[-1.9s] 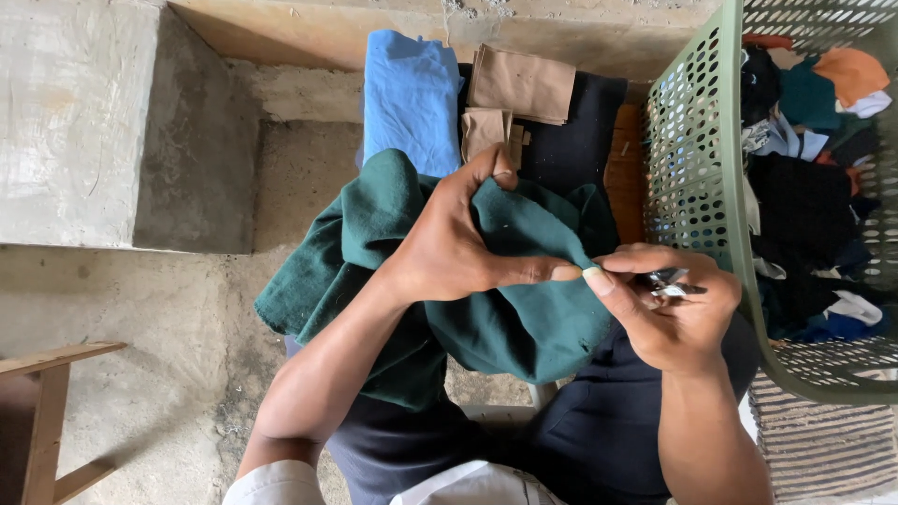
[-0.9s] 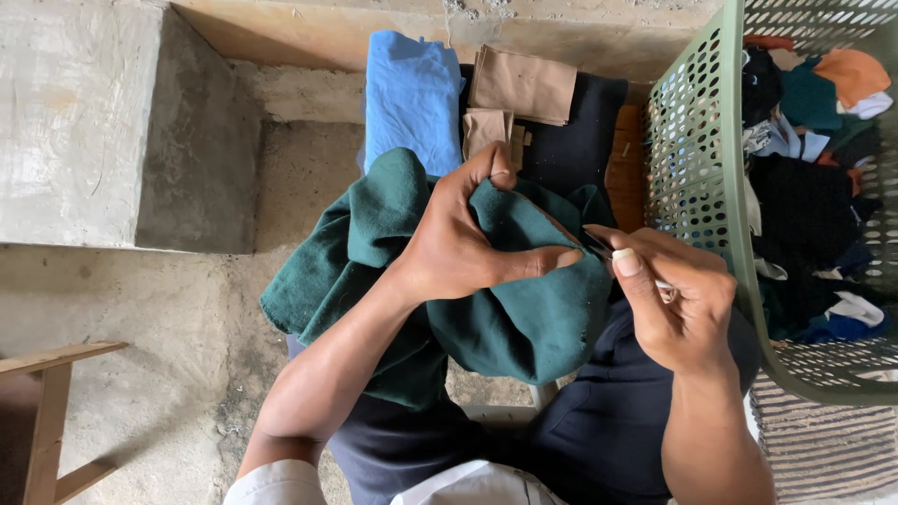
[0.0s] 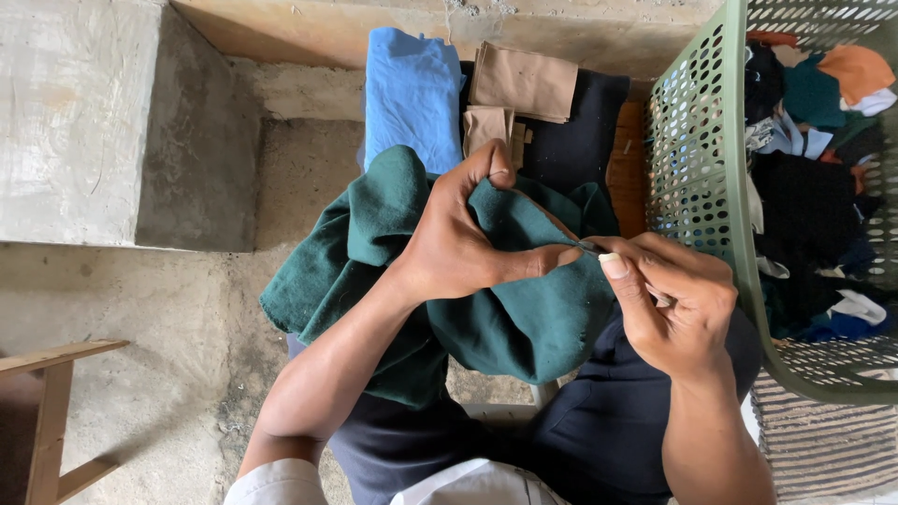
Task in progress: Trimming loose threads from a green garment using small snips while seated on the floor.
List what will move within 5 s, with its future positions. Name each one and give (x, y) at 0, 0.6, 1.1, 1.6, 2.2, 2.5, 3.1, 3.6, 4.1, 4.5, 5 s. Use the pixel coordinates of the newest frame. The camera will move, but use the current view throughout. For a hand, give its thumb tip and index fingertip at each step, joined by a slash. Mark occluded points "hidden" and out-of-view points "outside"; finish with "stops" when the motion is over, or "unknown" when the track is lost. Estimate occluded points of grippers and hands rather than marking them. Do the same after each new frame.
small metal thread snips: (612, 258) (635, 283) (635, 286) (632, 285) (628, 284) (623, 285) (621, 285) (618, 284) (615, 282) (602, 251) (631, 261)
left hand: (563, 255)/(497, 198) (563, 258)/(496, 199) (561, 260)/(499, 205) (563, 263)/(505, 205) (566, 263)/(506, 212) (562, 262)/(507, 213) (559, 262)/(509, 217) (559, 265)/(506, 217) (568, 262)/(511, 219) (562, 262)/(520, 216) (561, 279)/(525, 208)
right hand: (605, 259)/(596, 243) (598, 260)/(586, 245) (598, 258)/(589, 251) (593, 258)/(580, 245) (584, 252)/(574, 240) (585, 253)/(575, 243) (581, 253)/(570, 240) (581, 251)/(569, 247) (579, 249)/(575, 255) (565, 264)/(570, 234) (580, 246)/(588, 273)

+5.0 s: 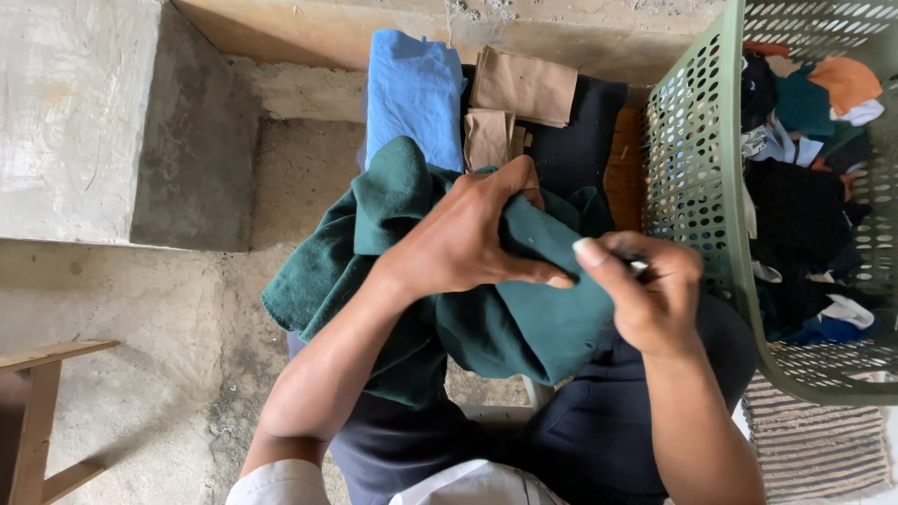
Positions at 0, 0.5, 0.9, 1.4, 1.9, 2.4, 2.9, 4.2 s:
small metal thread snips: (631, 264) (763, 272) (682, 288) (635, 257) (656, 277) (658, 279) (613, 269) (603, 272)
left hand: (563, 280)/(529, 209) (527, 241)/(487, 219) (557, 247)/(494, 206) (558, 255)/(494, 218) (568, 271)/(567, 251) (576, 264)/(576, 253) (567, 281)/(577, 260) (563, 287)/(576, 261)
right hand: (581, 248)/(589, 275) (697, 272)/(683, 257) (637, 270)/(647, 285) (643, 262)/(634, 257) (601, 274)/(613, 272) (606, 271)/(614, 274) (616, 273)/(607, 256) (601, 278)/(600, 252)

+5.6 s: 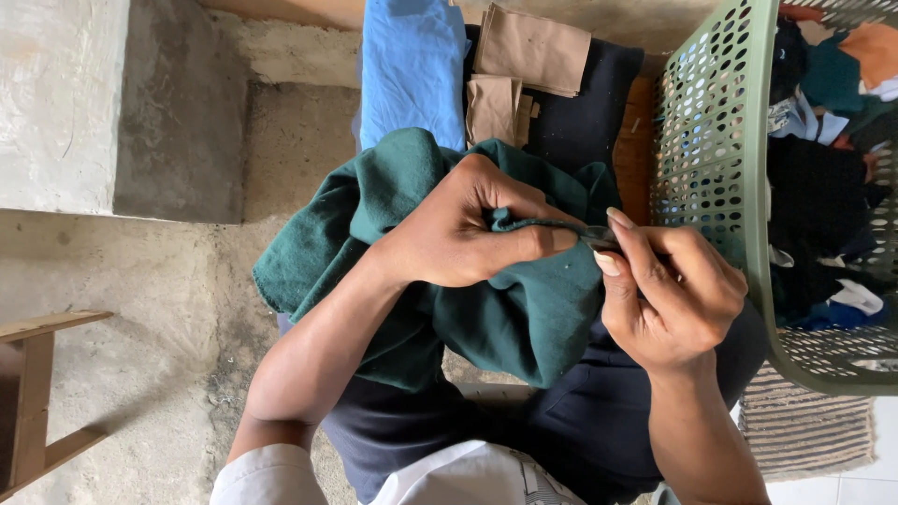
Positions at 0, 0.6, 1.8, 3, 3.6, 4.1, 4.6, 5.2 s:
dark green garment: (443, 292) (443, 291) (442, 283) (428, 250) (453, 269) (399, 198) (418, 209) (412, 216)
small metal thread snips: (605, 238) (603, 241) (633, 245) (699, 304) (728, 286) (640, 278) (627, 289) (655, 258)
left hand: (555, 246)/(574, 240) (556, 251)/(577, 245) (568, 209)/(549, 246) (495, 181)/(541, 176) (493, 175)/(506, 170) (519, 215)/(528, 175) (539, 226)/(543, 206) (542, 226)/(541, 198)
right hand: (611, 237)/(611, 216) (606, 240)/(609, 221) (577, 249)/(592, 252) (630, 287)/(617, 266) (669, 258)/(651, 209) (569, 260)/(585, 237) (569, 264)/(593, 260) (679, 304)/(641, 216)

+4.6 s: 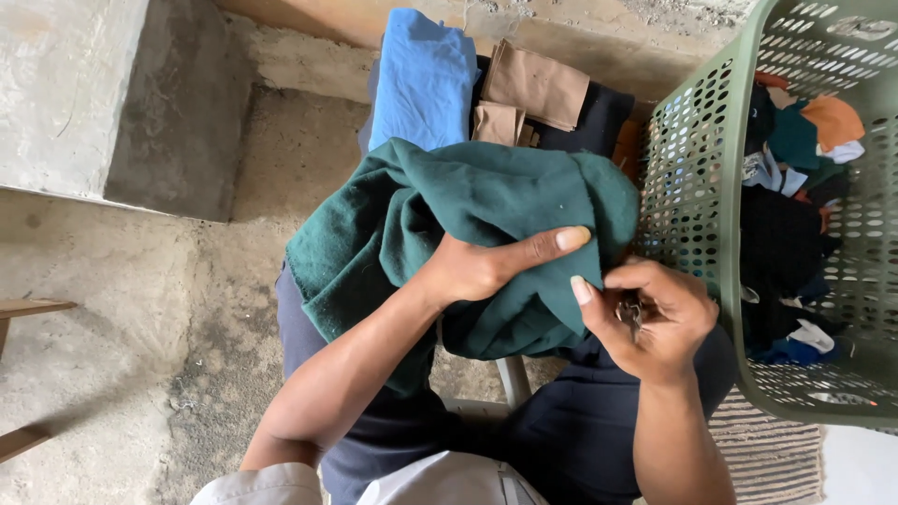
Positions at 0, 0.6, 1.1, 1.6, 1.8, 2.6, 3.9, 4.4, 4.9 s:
dark green garment: (446, 222) (445, 227) (448, 238) (452, 238) (451, 238) (454, 241) stops
small metal thread snips: (631, 310) (660, 283) (623, 274) (623, 268) (620, 266) (619, 266) (620, 267) (621, 269) (647, 318)
left hand: (565, 245)/(570, 228) (566, 246)/(566, 220) (576, 255)/(584, 238) (574, 247)/(574, 219) (574, 252)/(573, 224) (576, 256)/(581, 233) (578, 254)/(584, 231) (571, 261)/(586, 238) (580, 261)/(586, 240)
right hand: (579, 284)/(601, 282) (684, 325)/(645, 246) (624, 278)/(629, 258) (627, 276)/(621, 252) (626, 274)/(620, 253) stops

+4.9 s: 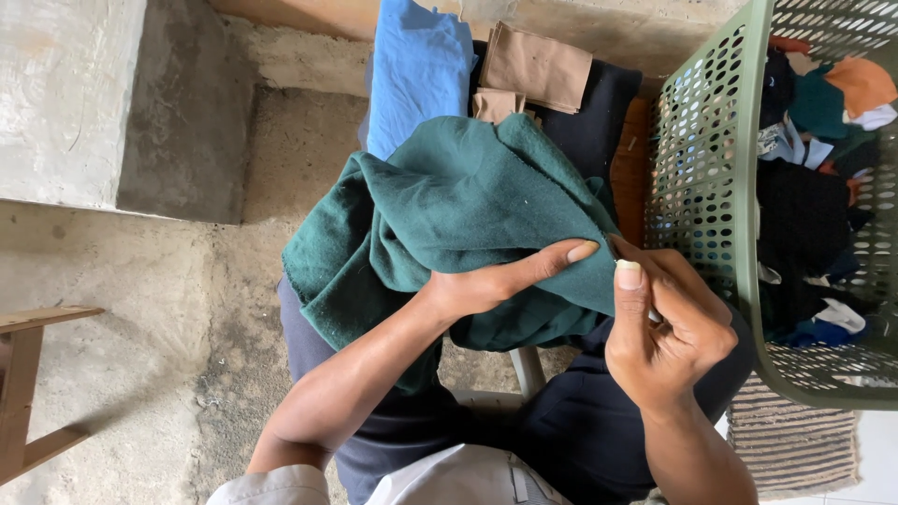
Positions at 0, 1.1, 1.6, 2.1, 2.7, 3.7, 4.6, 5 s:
dark green garment: (446, 243) (447, 243) (447, 245) (447, 244) (448, 248) (470, 225) (465, 239) (472, 240)
small metal thread snips: (648, 311) (651, 311) (651, 313) (650, 310) (649, 277) (743, 361) (692, 285) (698, 289)
left hand: (575, 254)/(581, 230) (528, 243)/(572, 219) (542, 272)/(579, 235) (531, 249)/(577, 230) (569, 267)/(590, 248) (452, 154)/(475, 142) (581, 267)/(577, 222) (576, 270)/(581, 238)
right hand: (621, 261)/(615, 245) (620, 262)/(615, 245) (620, 263)/(613, 247) (620, 262)/(614, 254) (599, 263)/(620, 256) (681, 369)/(695, 362) (620, 267)/(656, 222) (636, 249)/(649, 242)

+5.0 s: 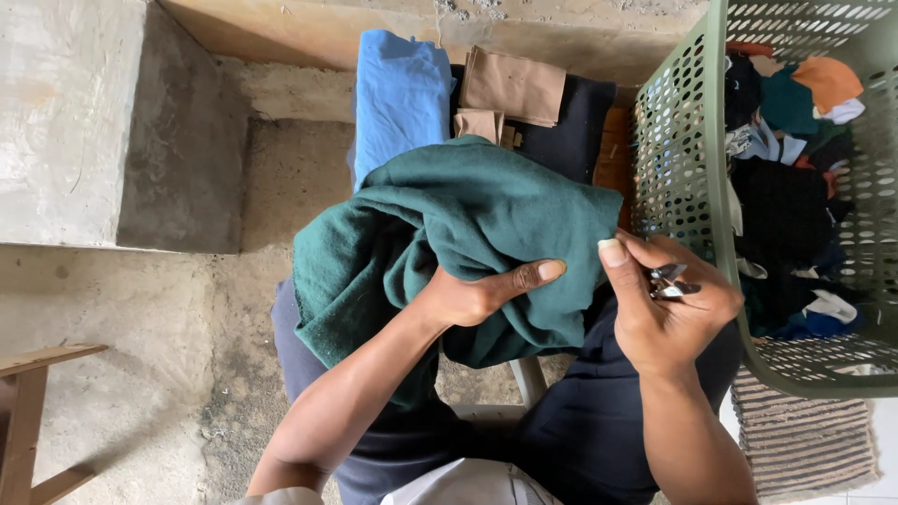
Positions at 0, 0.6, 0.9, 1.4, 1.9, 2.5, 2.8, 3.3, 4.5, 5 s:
dark green garment: (452, 250) (446, 246) (449, 247) (458, 243) (464, 305) (448, 312) stops
small metal thread snips: (669, 282) (782, 192) (646, 238) (668, 233) (629, 272) (630, 266) (626, 256) (587, 252) (569, 253) (571, 255)
left hand: (550, 271)/(553, 240) (537, 247)/(538, 217) (567, 259)/(569, 239) (533, 337)/(526, 324) (521, 280)/(532, 195) (533, 260)/(505, 254) (533, 253)/(494, 254) (535, 256)/(487, 251) (534, 253)/(471, 251) (522, 254)/(468, 249)
right hand: (608, 248)/(620, 240) (708, 187)/(746, 167) (587, 243)/(615, 225) (615, 204)/(629, 202) (579, 290)/(577, 260) (560, 262)/(568, 237) (605, 262)/(576, 222) (587, 250)/(570, 241) (576, 254)/(558, 253) (574, 255)/(562, 253)

